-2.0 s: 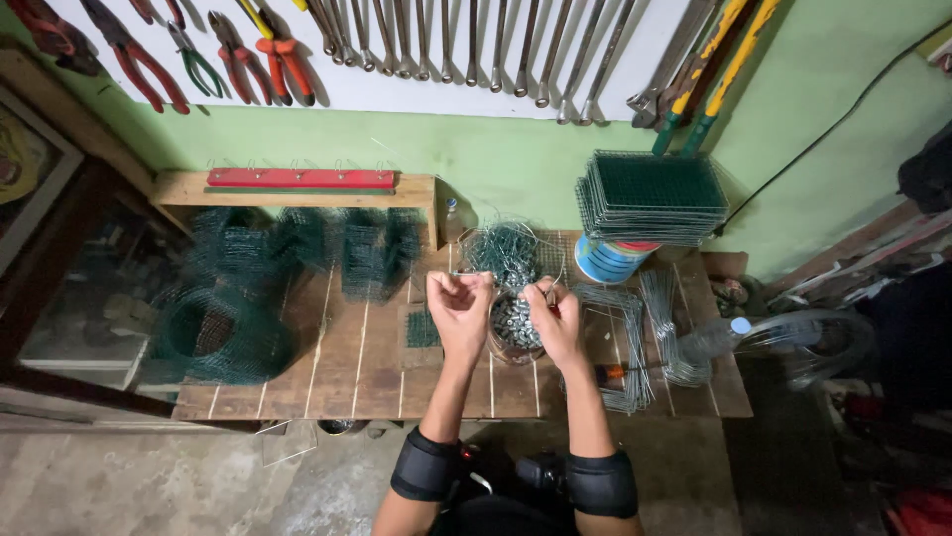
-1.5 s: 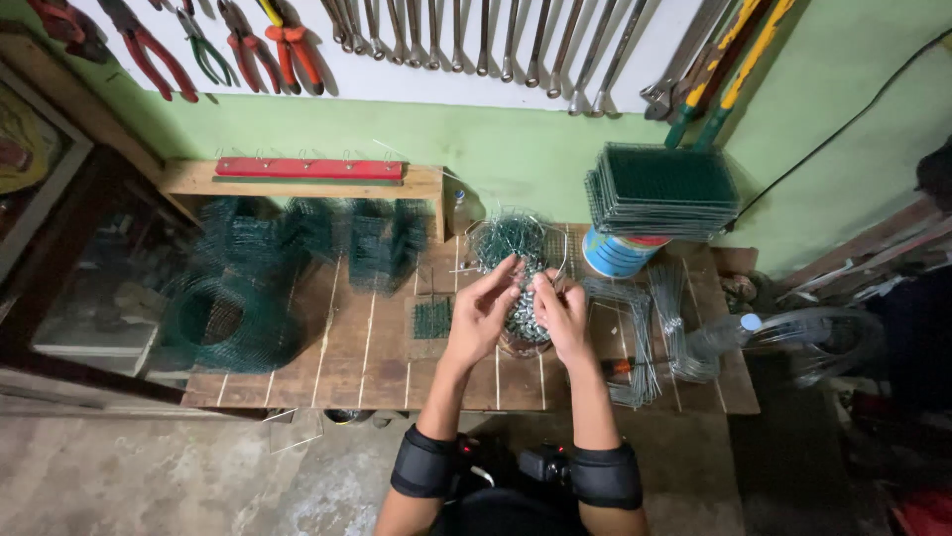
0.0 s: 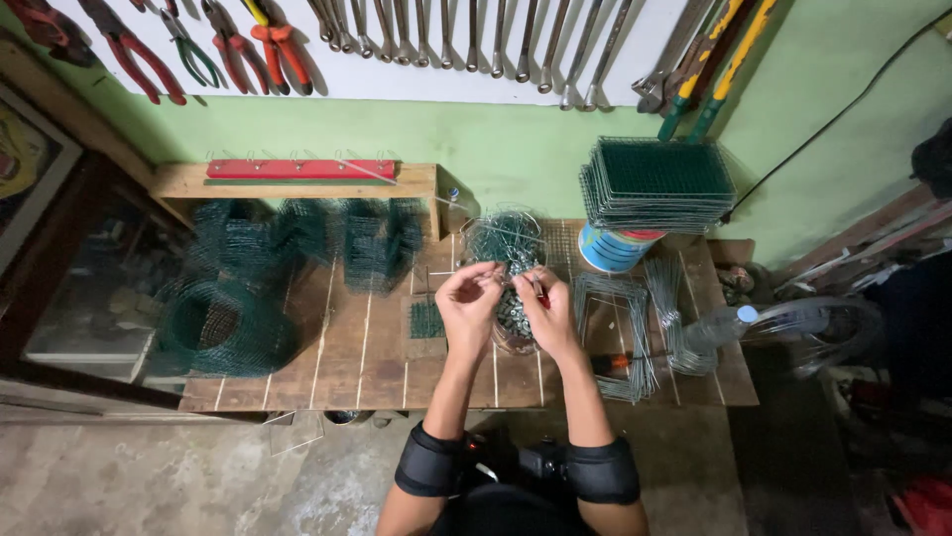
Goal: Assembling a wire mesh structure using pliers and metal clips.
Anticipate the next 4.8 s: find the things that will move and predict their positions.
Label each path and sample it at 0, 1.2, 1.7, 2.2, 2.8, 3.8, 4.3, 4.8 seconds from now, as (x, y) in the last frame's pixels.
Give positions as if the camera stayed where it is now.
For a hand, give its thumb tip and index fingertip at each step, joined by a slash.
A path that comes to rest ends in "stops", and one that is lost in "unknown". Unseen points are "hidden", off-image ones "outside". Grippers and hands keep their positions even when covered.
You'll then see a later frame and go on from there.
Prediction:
red-handled pliers: (540, 293) (551, 301) (554, 301) (547, 305) (551, 295) (563, 284) (570, 285) (578, 286)
left hand: (496, 279)/(494, 265) (506, 293)/(501, 273) (507, 293)/(504, 273) (508, 291)/(504, 273) (509, 292)/(507, 275) (489, 279)/(490, 268) (490, 282)/(490, 255) (497, 287)/(481, 247)
right hand: (517, 280)/(519, 292) (515, 297)/(518, 286) (520, 294)/(521, 291) (523, 287)/(521, 288) (522, 285)/(518, 288) (540, 273)/(528, 266) (557, 276)/(547, 267) (563, 269)/(552, 277)

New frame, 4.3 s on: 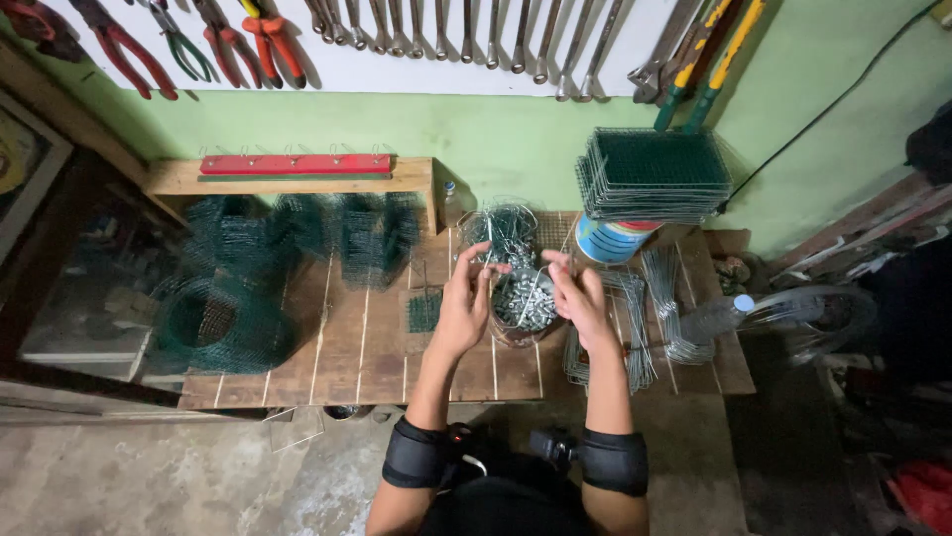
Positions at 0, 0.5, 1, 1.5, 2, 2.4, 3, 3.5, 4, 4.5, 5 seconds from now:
red-handled pliers: (568, 274) (576, 275) (560, 278) (559, 277) (549, 280) (552, 280) (547, 281) (552, 280) (558, 277) (556, 276) (548, 280)
bent wire frame with small mesh piece: (506, 250) (509, 249) (502, 246) (491, 246) (485, 245) (486, 245) (483, 245) (485, 244) (494, 241) (490, 236) (483, 241)
left hand: (487, 271)/(488, 244) (495, 276)/(479, 236) (501, 283)/(483, 233) (485, 277)/(475, 245) (475, 268)/(469, 252) (477, 269)/(472, 250) (470, 273)/(465, 255) (477, 271)/(471, 252) (492, 276)/(480, 242) (487, 266)/(470, 236) (479, 263)/(465, 240)
right hand: (554, 265)/(545, 256) (561, 258)/(550, 266) (552, 255)/(538, 261) (545, 259)/(531, 261) (530, 264)/(517, 267) (534, 261)/(521, 266) (527, 264)/(514, 268) (534, 265)/(521, 267) (541, 259)/(527, 265) (534, 259)/(521, 262) (523, 265)/(513, 267)

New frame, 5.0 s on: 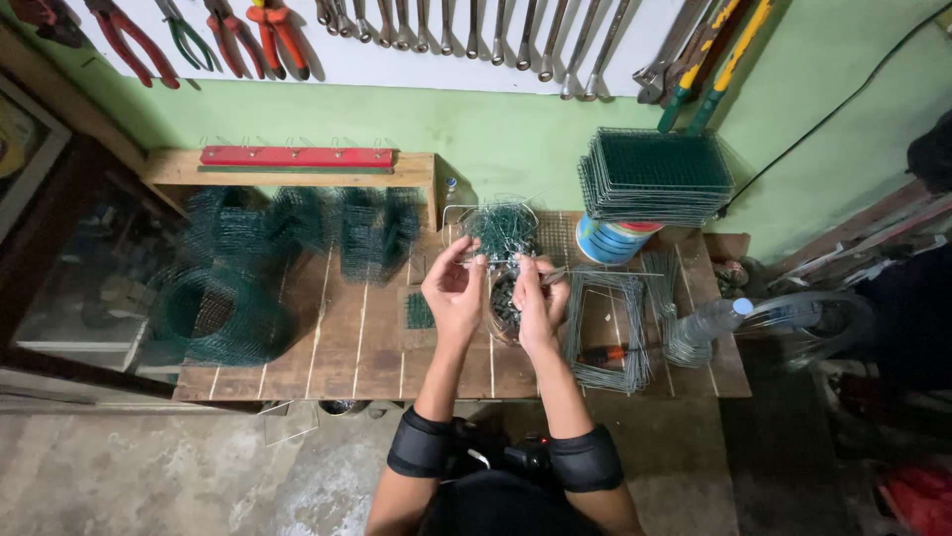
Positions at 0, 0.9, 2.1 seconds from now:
red-handled pliers: (549, 278) (541, 278) (510, 217)
bent wire frame with small mesh piece: (485, 238) (477, 239) (439, 176)
left hand: (480, 260)/(467, 236) (473, 262)/(462, 240) (441, 214)/(435, 178)
right hand: (525, 262)/(514, 264) (520, 261)/(507, 264) (492, 202)/(479, 210)

